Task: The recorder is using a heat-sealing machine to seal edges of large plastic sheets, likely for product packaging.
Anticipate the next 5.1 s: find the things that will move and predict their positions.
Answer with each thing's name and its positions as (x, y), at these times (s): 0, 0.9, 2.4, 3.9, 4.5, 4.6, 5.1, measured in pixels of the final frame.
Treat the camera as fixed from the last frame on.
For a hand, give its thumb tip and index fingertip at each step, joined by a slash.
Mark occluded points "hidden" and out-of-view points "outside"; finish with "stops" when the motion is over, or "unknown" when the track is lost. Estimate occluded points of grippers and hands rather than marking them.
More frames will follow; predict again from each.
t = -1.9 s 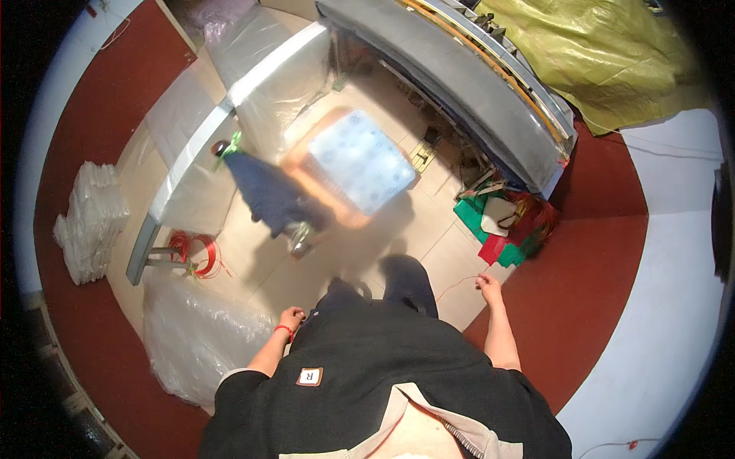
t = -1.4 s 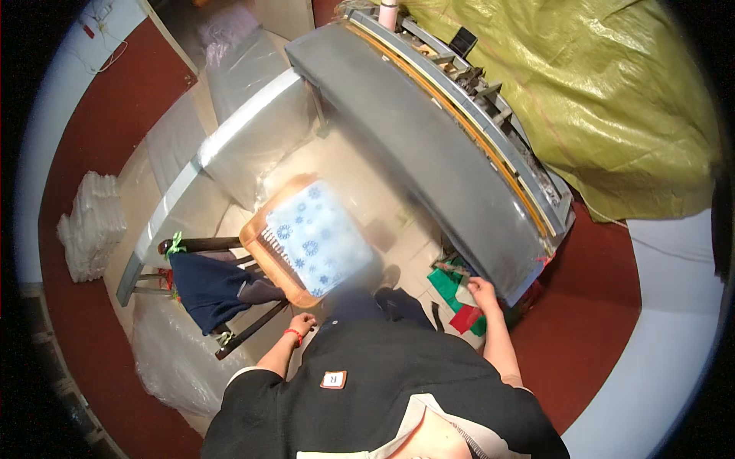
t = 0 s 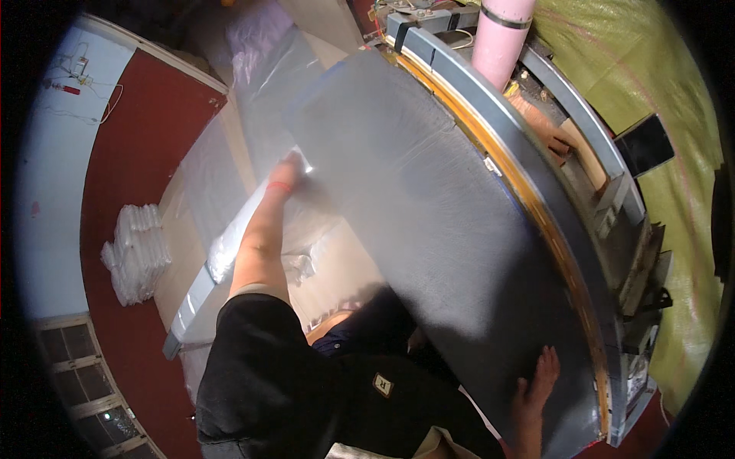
large clear plastic sheet: (262, 195) (278, 233) (401, 329) (480, 335) (473, 320) (466, 316) (462, 246)
left hand: (294, 168)/(298, 157) (339, 323)/(340, 323) (207, 31)/(206, 24) (386, 103)/(382, 75) (343, 65)/(350, 49) (327, 60)/(329, 51) (262, 213)/(254, 201)
right hand: (526, 376)/(542, 353) (344, 308)/(348, 293) outside (552, 442)/(564, 443) (562, 429)/(576, 432) (567, 423)/(580, 427) (593, 419)/(608, 422)

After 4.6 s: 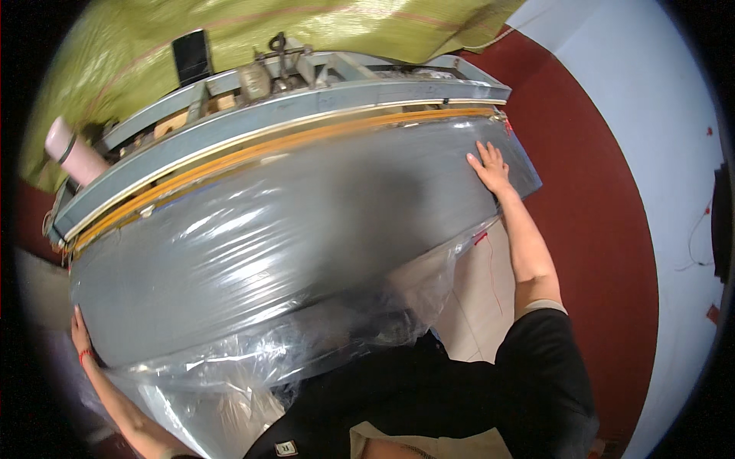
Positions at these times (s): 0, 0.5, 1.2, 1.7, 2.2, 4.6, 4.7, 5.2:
large clear plastic sheet: (293, 275) (263, 265) (250, 282) (287, 424) (287, 424) (252, 323) (252, 320) (268, 318)
smaller clear plastic sheet: outside outside outside outside (419, 391) (249, 291) (250, 287) (274, 280)
left hand: (76, 308)/(73, 303) (185, 439)/(174, 440) outside (171, 451)/(149, 423) (38, 304)/(39, 298) (121, 290)/(106, 271) (123, 278)/(105, 258) (131, 249)/(121, 240)
right hand: (470, 160)/(481, 144) (460, 125)/(469, 105) (404, 116)/(407, 92) (219, 433)/(140, 374) (485, 209)/(490, 208) (498, 144)/(501, 146) (505, 149)/(509, 150) (527, 169)/(529, 170)

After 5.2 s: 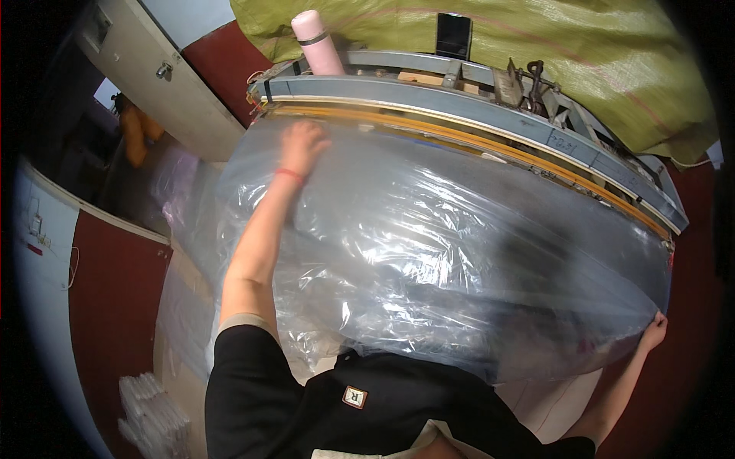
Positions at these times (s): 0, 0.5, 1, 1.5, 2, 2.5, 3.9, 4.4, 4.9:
large clear plastic sheet: (402, 270) (475, 261) (494, 246) (488, 252) (460, 266) (402, 277) (398, 293) (398, 293) (417, 297)
smaller clear plastic sheet: (431, 247) (489, 244) (497, 234) (499, 238) (474, 248) (416, 253) (414, 273) (414, 268) (433, 270)
left hand: (326, 144)/(322, 132) (291, 119)/(295, 122) (294, 108)/(292, 112) (275, 111)/(280, 114) (317, 135)/(314, 141) (302, 166)/(290, 154) (280, 164)/(281, 166) (299, 166)/(298, 166) (311, 173)/(309, 168)
right hand: (660, 311)/(660, 314) (662, 250)/(661, 252) (661, 231)/(663, 236) (673, 229)/(667, 231) (681, 277)/(685, 275) (411, 178)/(415, 176) (666, 290)/(666, 293) (670, 291)/(669, 294) (679, 315)/(677, 313)

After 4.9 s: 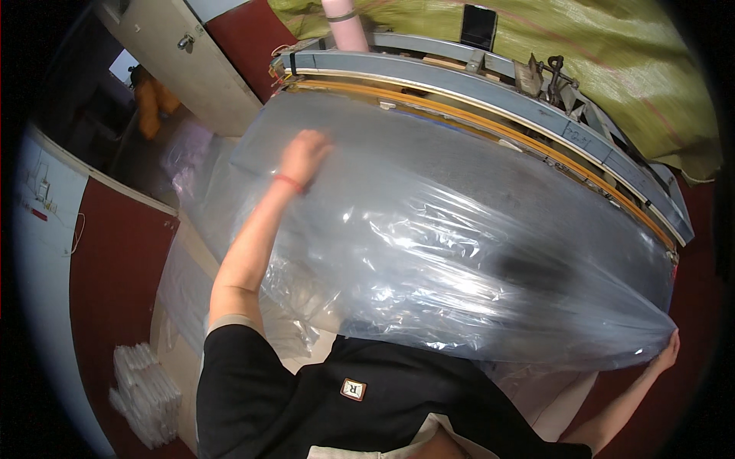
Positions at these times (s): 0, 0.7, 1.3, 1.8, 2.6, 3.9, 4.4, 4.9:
large clear plastic sheet: (425, 275) (499, 240) (498, 237) (457, 234) (421, 280) (527, 277) (525, 300) (501, 283)
smaller clear plastic sheet: (442, 252) (510, 216) (511, 216) (466, 212) (416, 242) (544, 257) (543, 290) (514, 265)
left hand: (330, 146)/(327, 141) (313, 85)/(313, 90) (305, 87)/(309, 89) (317, 109)/(320, 108) (343, 260)/(345, 256) (470, 133)/(465, 134) (638, 289)/(637, 287) (542, 382)/(556, 374)
right hand: (677, 330)/(676, 328) (668, 243)/(666, 249) (679, 246)/(676, 248) (689, 281)/(692, 281) (601, 205)/(601, 206) (665, 286)/(665, 291) (664, 281)/(664, 284) (664, 279)/(665, 283)

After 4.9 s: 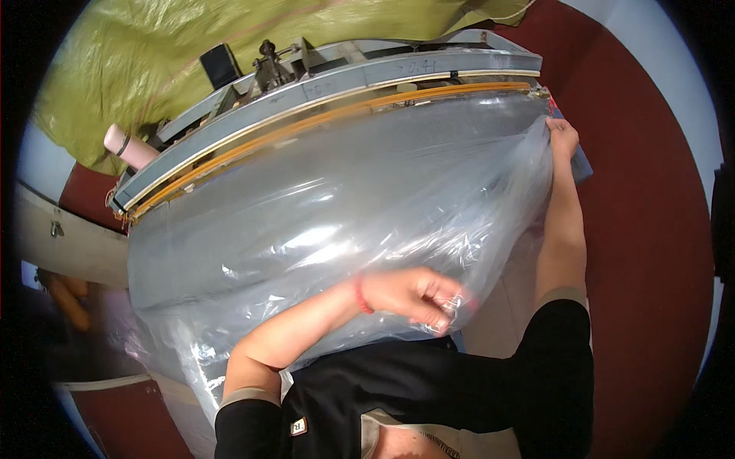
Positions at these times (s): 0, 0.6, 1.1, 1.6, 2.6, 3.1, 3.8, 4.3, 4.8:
large clear plastic sheet: (367, 252) (350, 250) (326, 255) (335, 260) (341, 213) (341, 232) (273, 294) (289, 270) (314, 255)
smaller clear plastic sheet: (367, 229) (347, 232) (322, 238) (336, 239) (337, 191) (344, 210) (264, 273) (278, 242) (308, 233)
left hand: (442, 321)/(466, 299) (187, 262)/(179, 241) (211, 236)/(200, 225) (199, 216)/(192, 213) (150, 203)/(153, 203) (166, 201)/(173, 207) (205, 219)/(197, 218) (193, 267)/(184, 257) (175, 243)/(161, 234)
right hand: (551, 120)/(556, 122) (558, 121)/(560, 123) (569, 126)/(571, 127) (601, 143)/(600, 141) (527, 84)/(531, 85) (559, 112)/(563, 116) (233, 210)/(225, 198) (383, 109)/(381, 101) (573, 125)/(571, 128)

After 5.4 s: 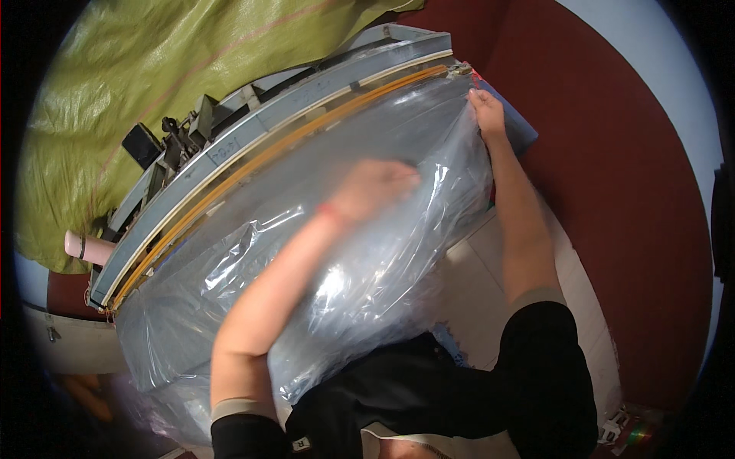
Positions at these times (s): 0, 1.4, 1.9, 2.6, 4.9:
large clear plastic sheet: (339, 270) (293, 299) (263, 310) (276, 278) (276, 313)
smaller clear plastic sheet: (339, 247) (289, 279) (258, 292) (272, 256) (266, 299)
left hand: (407, 181)/(404, 181) (162, 356)/(151, 345) (161, 298)/(136, 288) (130, 289)/(133, 289) (158, 324)/(156, 323)
right hand: (471, 92)/(467, 100) (480, 87)/(478, 91) (489, 87)/(486, 91) (483, 76)/(479, 76) (481, 131)/(486, 134)

